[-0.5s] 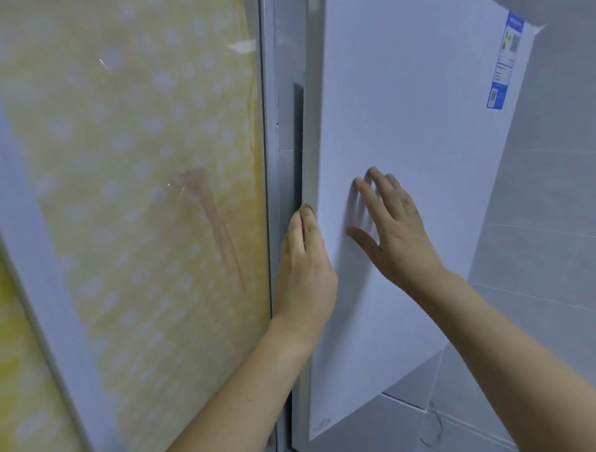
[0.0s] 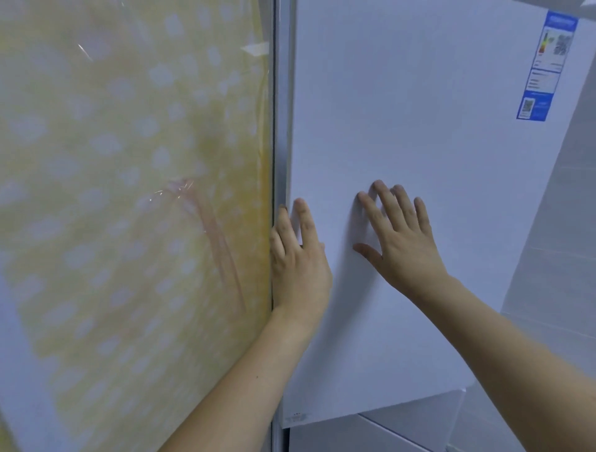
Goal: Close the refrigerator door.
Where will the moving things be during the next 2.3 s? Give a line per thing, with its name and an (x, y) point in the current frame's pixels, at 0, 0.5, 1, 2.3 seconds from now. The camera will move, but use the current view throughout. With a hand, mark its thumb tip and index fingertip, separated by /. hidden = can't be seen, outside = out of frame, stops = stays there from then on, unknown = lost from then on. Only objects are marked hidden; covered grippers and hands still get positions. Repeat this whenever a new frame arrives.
white refrigerator door: (419, 200) (404, 196) (401, 195) (409, 194)
left hand: (316, 249)/(292, 209) (336, 208)/(295, 182) (338, 192)/(302, 172) (336, 194)/(318, 177)
right hand: (359, 244)/(367, 194) (365, 213)/(381, 176) (367, 196)/(375, 170) (370, 194)/(376, 171)

